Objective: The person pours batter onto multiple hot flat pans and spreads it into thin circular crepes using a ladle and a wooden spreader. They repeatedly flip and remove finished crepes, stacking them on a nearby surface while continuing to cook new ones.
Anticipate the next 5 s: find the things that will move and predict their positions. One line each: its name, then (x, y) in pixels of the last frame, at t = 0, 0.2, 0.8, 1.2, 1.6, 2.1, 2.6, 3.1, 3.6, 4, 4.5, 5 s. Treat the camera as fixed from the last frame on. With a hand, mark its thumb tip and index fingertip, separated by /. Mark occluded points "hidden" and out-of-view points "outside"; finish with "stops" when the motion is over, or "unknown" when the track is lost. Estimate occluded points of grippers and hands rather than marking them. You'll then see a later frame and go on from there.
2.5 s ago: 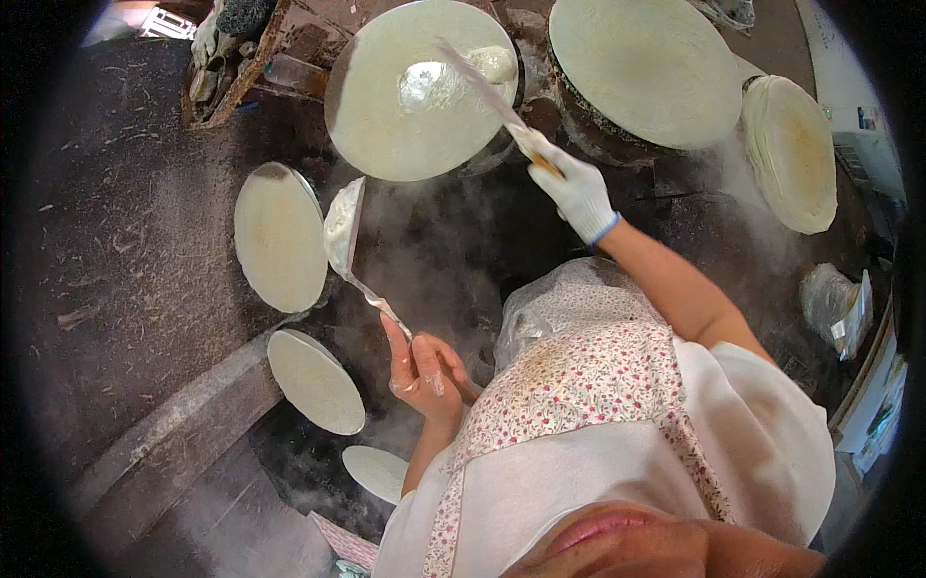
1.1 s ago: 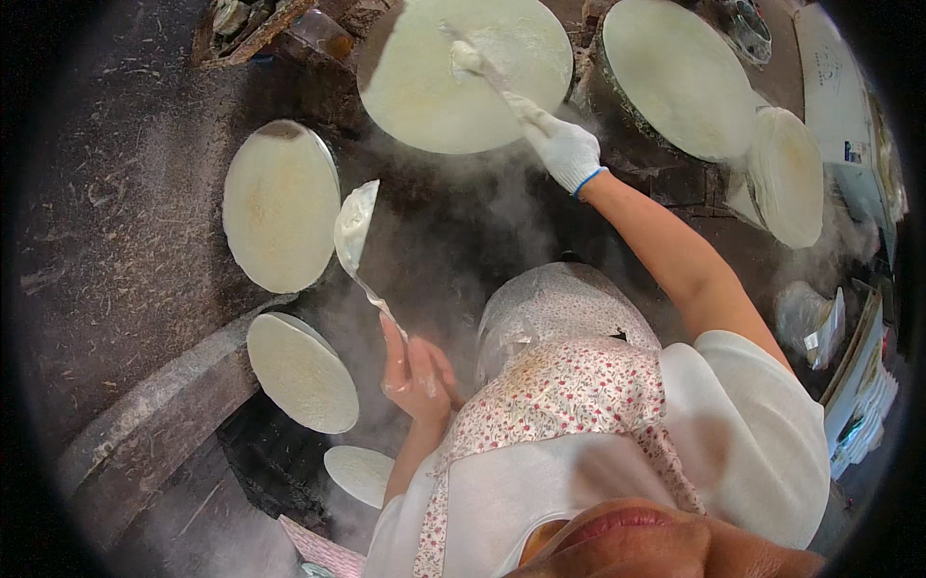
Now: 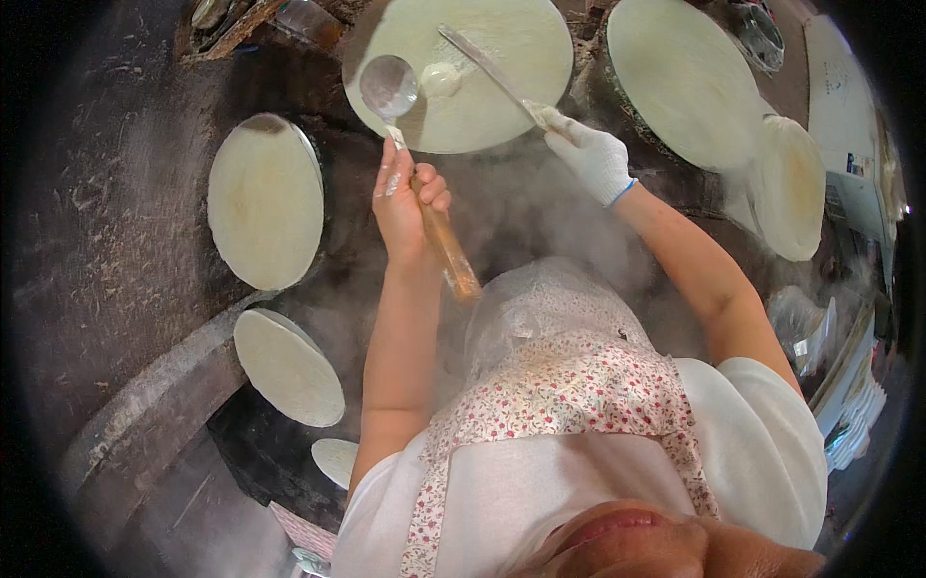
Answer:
metal ladle with wooden handle: (402, 149) (426, 164) (336, 227) (331, 327) (388, 380) (388, 452) (324, 394) (252, 229) (263, 203) (281, 237) (267, 301) (290, 327)
long spreader blade with wooden handle: (509, 90) (469, 117) (557, 77) (521, 74) (500, 26) (432, 144) (309, 186) (291, 155) (277, 161) (295, 170) (300, 166) (280, 162)
left hand: (404, 147)/(396, 131) (419, 161)/(425, 155) (319, 238)/(327, 288) (328, 348)/(329, 328) (391, 396)/(402, 419) (401, 463)/(386, 455) (329, 400)/(330, 410) (248, 230)/(245, 228) (259, 198)/(256, 213) (278, 233)/(276, 230) (276, 316)/(256, 299) (300, 346)/(281, 323)
right hand: (544, 143)/(541, 118) (523, 161)/(519, 141) (570, 126)/(569, 103) (550, 139)/(551, 113) (533, 66)/(528, 53) (494, 175)/(465, 145) (371, 190)/(358, 175) (340, 144)/(333, 131) (316, 143)/(308, 136) (342, 136)/(329, 138) (350, 138)/(336, 135) (332, 150)/(322, 143)

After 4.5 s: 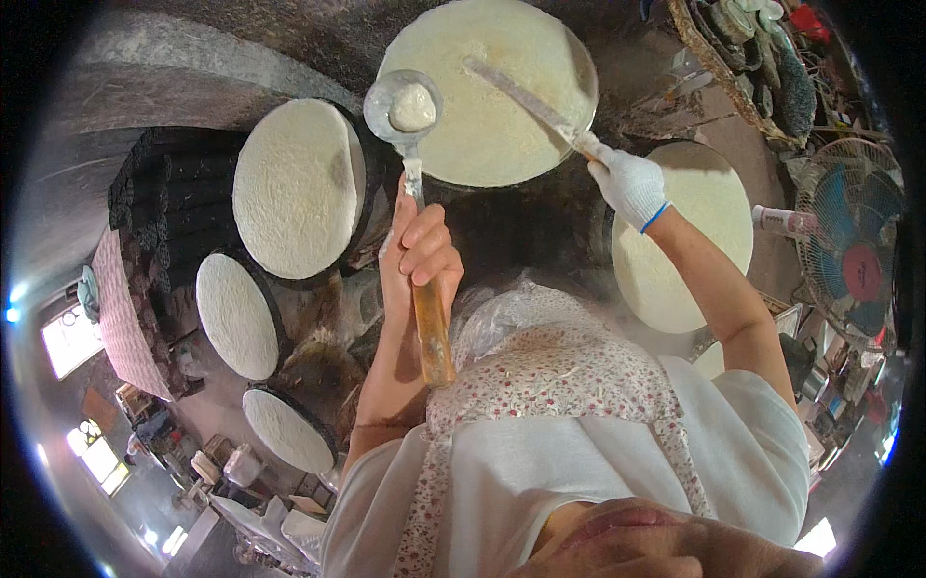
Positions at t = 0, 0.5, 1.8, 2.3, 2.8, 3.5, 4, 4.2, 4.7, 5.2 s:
metal ladle with wooden handle: (414, 184) (400, 227) (289, 396) (294, 401) (289, 401) (303, 355) (317, 333) (322, 331) (324, 320) (326, 336)
long spreader blade with wooden handle: (538, 108) (541, 88) (389, 157) (325, 158) (388, 120) (502, 71) (624, 76) (621, 55) (591, 34) (609, 38)
thin round crepe: (297, 188) (297, 188) (297, 188) (305, 199) (365, 152) (475, 87) (486, 89) (486, 89) (485, 89) (480, 95)
left hand: (402, 202)/(409, 168) (386, 252)/(396, 213) (288, 410)/(285, 400) (294, 420)/(291, 406) (288, 414)/(292, 436) (294, 381)/(298, 353) (305, 362)/(314, 338) (310, 360)/(313, 371) (315, 354)/(318, 333) (315, 365)/(318, 387)
right hand: (591, 163)/(586, 141) (579, 154)/(577, 132) (424, 232)/(408, 206) (371, 196)/(364, 179) (279, 37)/(271, 42) (519, 132)/(547, 126) (597, 108)/(612, 92) (611, 69)/(618, 65) (578, 58)/(596, 61) (590, 58)/(594, 56)

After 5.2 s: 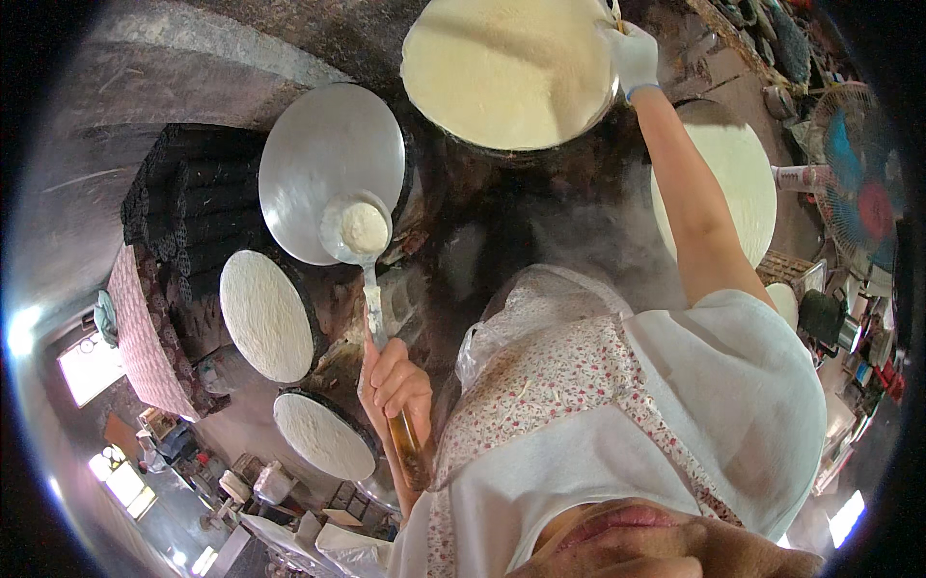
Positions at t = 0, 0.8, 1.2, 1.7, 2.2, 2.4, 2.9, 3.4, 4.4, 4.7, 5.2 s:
metal ladle with wooden handle: (375, 306) (445, 381) (524, 433) (464, 461) (394, 499) (402, 476) (427, 471) (456, 471) (408, 548) (412, 552) (413, 566)
long spreader blade with wooden handle: (615, 12) (697, 311) (690, 397) (632, 382) (402, 490) (401, 486) (396, 480) (420, 480) (412, 542) (397, 562) (372, 534)
thin round crepe: (508, 68) (745, 477) (708, 446) (720, 445) stops
left hand: (362, 342)/(368, 364) (416, 393)/(409, 420) (492, 446)/(487, 472) (443, 477)/(445, 493) (400, 502)/(394, 493) (399, 477)/(396, 473) (432, 477)/(432, 470) (457, 475)/(458, 468) (412, 548)/(421, 556) (414, 553)/(422, 560) (415, 566)/(423, 573)
right hand: (601, 30)/(603, 30) (793, 476)/(791, 474) (676, 438)/(681, 439) (631, 427)/(649, 414) (450, 494)/(429, 482) (433, 492)/(419, 479) (407, 480)/(406, 467) (419, 477)/(424, 470) (444, 541)/(429, 532) (441, 554)/(419, 552) (421, 532)/(402, 522)

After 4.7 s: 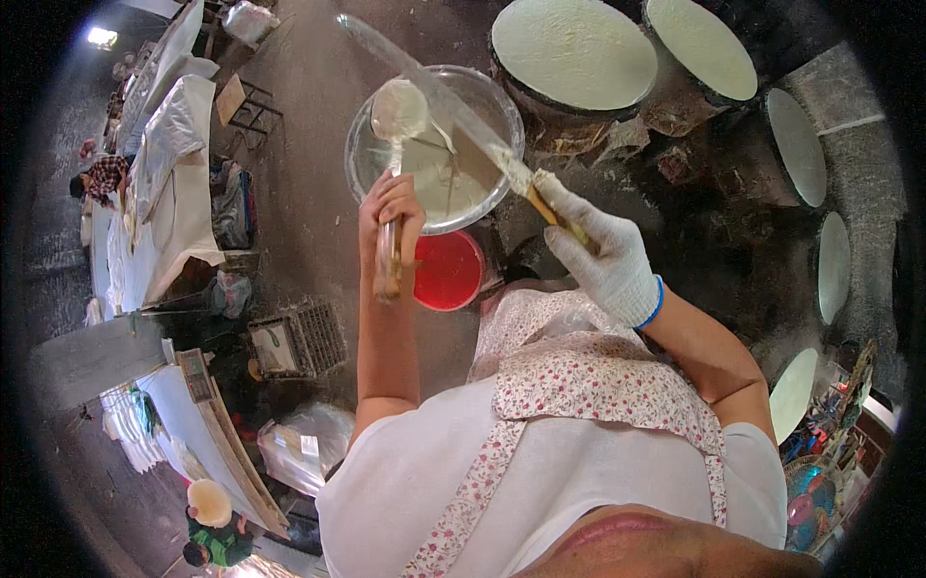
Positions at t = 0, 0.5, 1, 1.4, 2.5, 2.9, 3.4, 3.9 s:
metal ladle with wooden handle: (395, 165) (336, 172) (543, 47) (799, 135) (835, 286) (868, 240) (846, 230) (846, 206)
long spreader blade with wooden handle: (466, 123) (501, 83) (696, 91) (812, 262) (813, 332) (821, 328) (827, 305) (832, 313)
left hand: (381, 170)/(376, 189) (326, 177)/(319, 197) (536, 52)/(548, 49) (794, 123)/(791, 118) (828, 279)/(836, 285) (861, 242)/(865, 242) (838, 224)/(842, 227) (840, 205)/(845, 207)
right hand: (554, 233)/(541, 181) (568, 187)/(560, 149) (693, 191)/(704, 164) (779, 300)/(789, 292) (799, 320)/(795, 332) (809, 316)/(807, 325) (816, 300)/(812, 308) (819, 306)/(815, 313)

